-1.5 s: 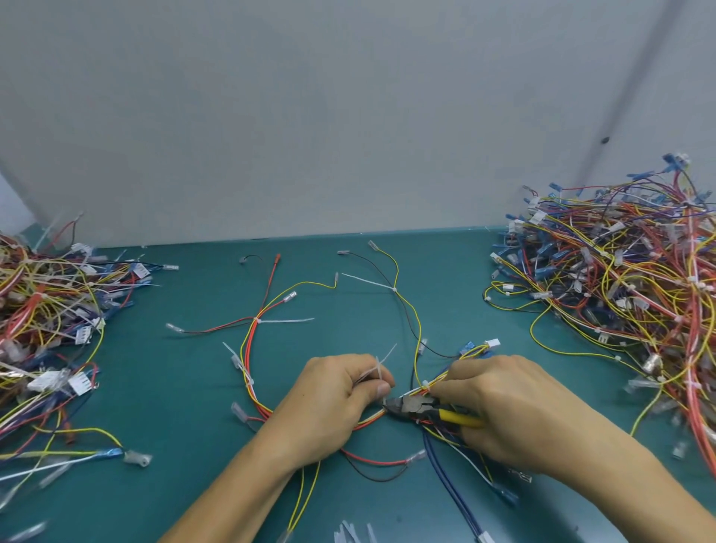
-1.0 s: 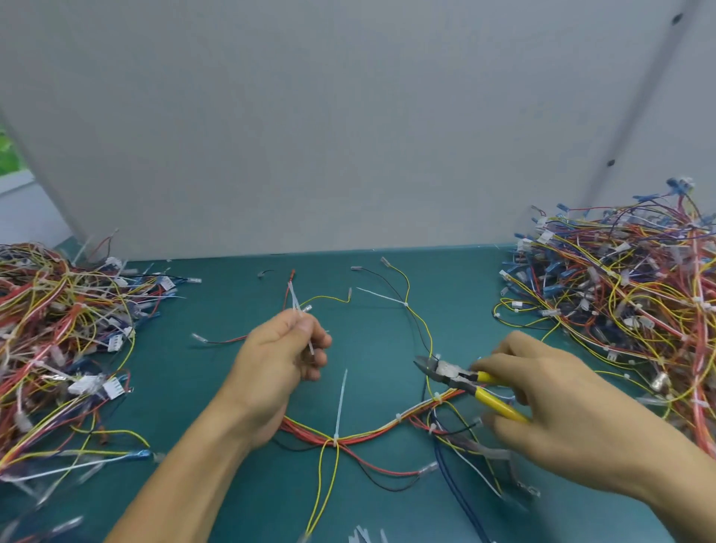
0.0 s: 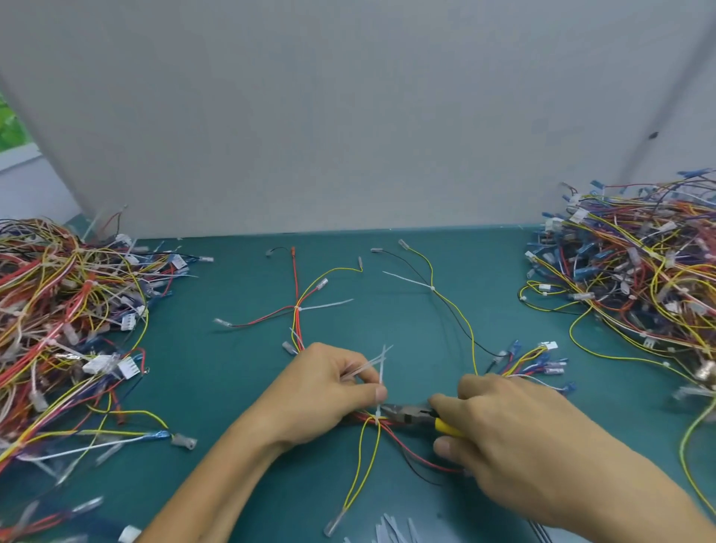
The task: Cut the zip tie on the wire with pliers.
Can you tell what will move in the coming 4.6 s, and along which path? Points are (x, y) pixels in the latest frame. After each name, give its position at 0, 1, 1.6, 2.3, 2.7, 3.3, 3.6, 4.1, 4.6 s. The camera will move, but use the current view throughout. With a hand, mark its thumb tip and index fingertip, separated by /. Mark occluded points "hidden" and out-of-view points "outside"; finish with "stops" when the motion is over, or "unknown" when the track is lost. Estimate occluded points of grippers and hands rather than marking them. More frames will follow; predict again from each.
yellow-handled cutting pliers: (427, 420) (426, 421) (421, 426) (357, 406) (435, 427) (456, 420) (445, 426) (434, 423) (433, 429)
red and yellow wire harness: (371, 419) (371, 418) (370, 422) (344, 413) (421, 440) (451, 453) (439, 451) (430, 449) (429, 449)
bunch of white zip tie tails: (367, 365) (368, 365) (370, 365) (213, 270) (290, 314) (377, 376) (384, 372) (380, 365) (381, 366)
left hand: (384, 390)/(376, 399) (385, 391)/(381, 397) (385, 390)/(377, 398) (238, 276)/(249, 274) (322, 347)/(311, 338) (398, 389)/(392, 398) (407, 384)/(378, 400) (404, 378)/(374, 396) (403, 379)/(374, 397)
right hand: (424, 431)/(451, 421) (421, 431)/(439, 418) (424, 447)/(442, 429) (341, 420)/(356, 397) (442, 439)/(436, 418) (471, 429)/(476, 420) (458, 430)/(462, 422) (452, 430)/(460, 426) (449, 435)/(452, 428)

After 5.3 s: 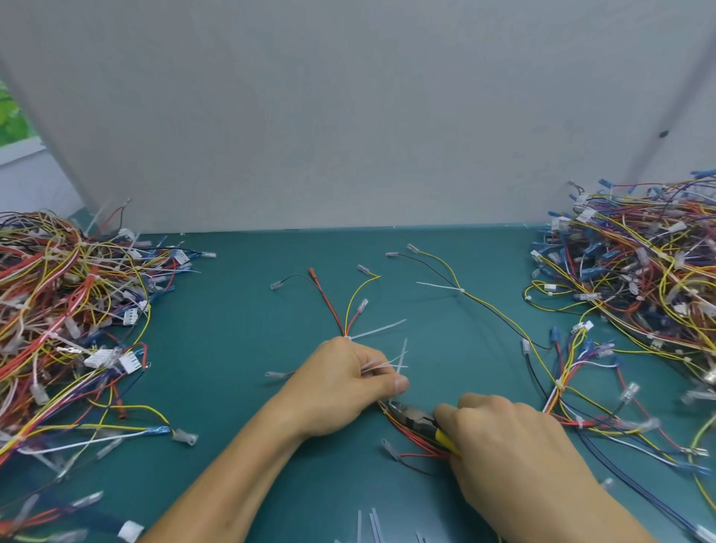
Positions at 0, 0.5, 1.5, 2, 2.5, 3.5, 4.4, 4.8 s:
yellow-handled cutting pliers: (432, 429) (446, 404) (482, 436) hidden hidden (421, 402) (410, 411) (409, 409)
red and yellow wire harness: (431, 448) (442, 453) (442, 430) hidden hidden (430, 455) (417, 451) (418, 450)
bunch of white zip tie tails: (385, 365) (315, 290) (333, 356) hidden hidden (354, 407) (381, 370) (369, 352)
left hand: (405, 378)/(377, 399) (322, 305)/(335, 320) (346, 355)/(337, 360) unknown
right hand: (454, 434)/(451, 432) (442, 407)/(456, 402) (496, 424)/(480, 414) unknown

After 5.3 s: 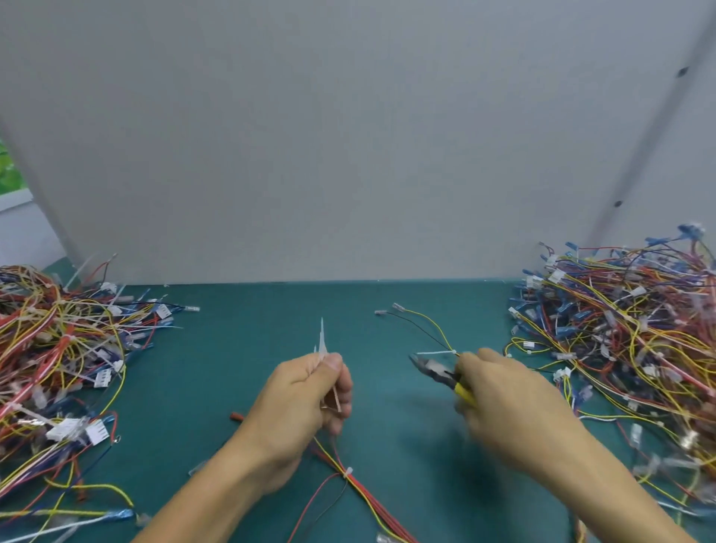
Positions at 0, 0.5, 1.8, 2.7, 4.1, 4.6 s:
yellow-handled cutting pliers: (451, 380) (438, 342) (450, 376) (432, 392) (408, 412) (418, 396)
red and yellow wire harness: (386, 517) (371, 501) (358, 500) (360, 507) (357, 510) outside
bunch of white zip tie tails: (323, 353) (322, 353) (343, 387) (342, 386) (335, 373) (330, 351)
left hand: (336, 359)/(347, 392) (349, 357)/(367, 359) (382, 389)/(391, 382) (377, 390)/(386, 385) (373, 375)/(380, 371) (356, 343)/(364, 369)
right hand: (452, 389)/(462, 384) (446, 353)/(447, 352) (452, 392)/(445, 388) (443, 392)/(440, 384) (424, 412)/(430, 407) (422, 403)/(421, 399)

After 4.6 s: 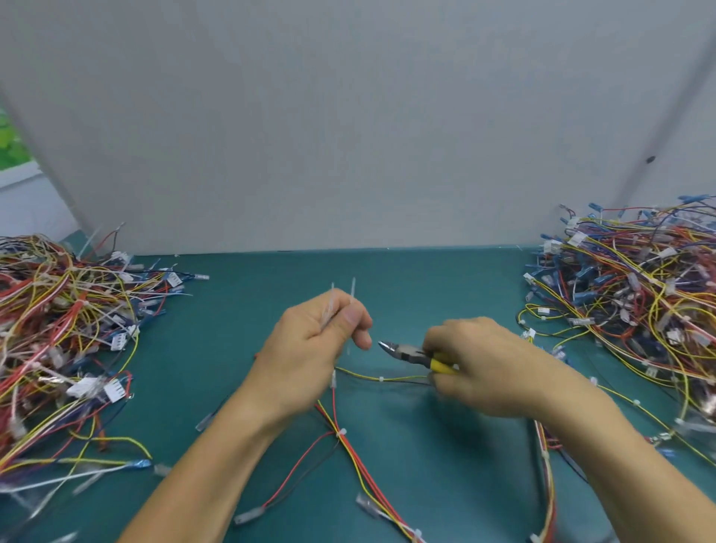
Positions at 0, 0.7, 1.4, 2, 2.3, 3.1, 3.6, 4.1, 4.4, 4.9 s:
yellow-handled cutting pliers: (425, 359) (389, 409) (500, 471) (420, 337) (451, 345) (414, 311) (494, 343) (477, 343) (493, 329) (497, 327)
red and yellow wire harness: (392, 513) (469, 485) (457, 482) (385, 347) (372, 380) (350, 376) (390, 393) (396, 366) (396, 347) (406, 337)
bunch of white zip tie tails: (333, 311) (421, 521) outside (409, 519) (397, 499) hidden hidden hidden hidden hidden
left hand: (360, 304)/(369, 330) (452, 542)/(408, 504) outside outside (363, 397)/(344, 422) (297, 307)/(297, 288) (328, 323)/(328, 323) (324, 294)/(327, 283) (325, 283)/(333, 264) (321, 308)/(329, 301)
right hand: (429, 367)/(429, 363) (388, 428)/(409, 415) (477, 503)/(508, 465) (404, 339)/(427, 335) (424, 352)/(447, 348) (410, 321)/(413, 304) (464, 307)/(474, 315) (457, 301)/(473, 317) (456, 264)/(470, 289) (476, 270)/(479, 282)

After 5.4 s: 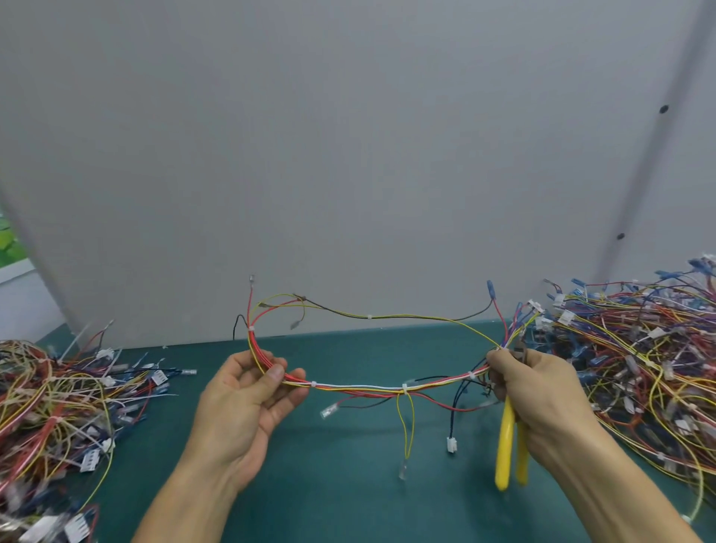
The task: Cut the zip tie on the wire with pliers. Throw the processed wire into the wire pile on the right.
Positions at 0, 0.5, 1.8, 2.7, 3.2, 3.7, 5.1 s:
yellow-handled cutting pliers: (509, 423) (517, 418) (481, 433) (565, 307) hidden hidden (684, 435)
red and yellow wire harness: (401, 389) (401, 383) (390, 474) (434, 365) hidden hidden outside
left hand: (280, 368)/(274, 356) (252, 351)/(256, 341) (324, 386)/(337, 363) (330, 414)/(333, 386) unknown
right hand: (484, 356)/(488, 370) (498, 361)/(503, 370) (426, 376)/(437, 385) (533, 237)/(539, 267) unknown

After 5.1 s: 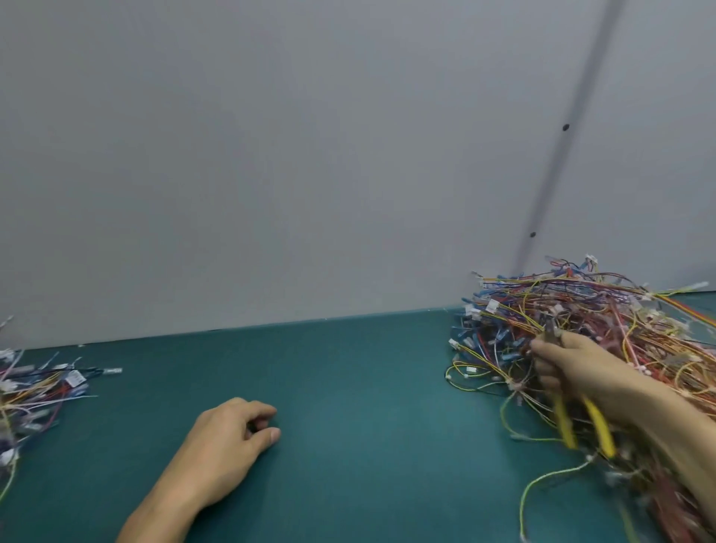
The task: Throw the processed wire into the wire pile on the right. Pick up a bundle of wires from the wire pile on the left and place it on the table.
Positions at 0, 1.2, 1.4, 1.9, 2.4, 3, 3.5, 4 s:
yellow-handled cutting pliers: (571, 397) (398, 452) (413, 430) (393, 469) stops
left hand: (279, 421)/(281, 405) (243, 430)/(237, 403) (152, 418)/(139, 396) outside outside outside outside outside
right hand: (532, 343)/(536, 354) (350, 490)/(379, 483) (370, 449)/(416, 456) (385, 475)/(397, 461) (382, 472)/(394, 458) (380, 472)/(391, 459) (383, 472)/(394, 461) (383, 473)/(396, 466)

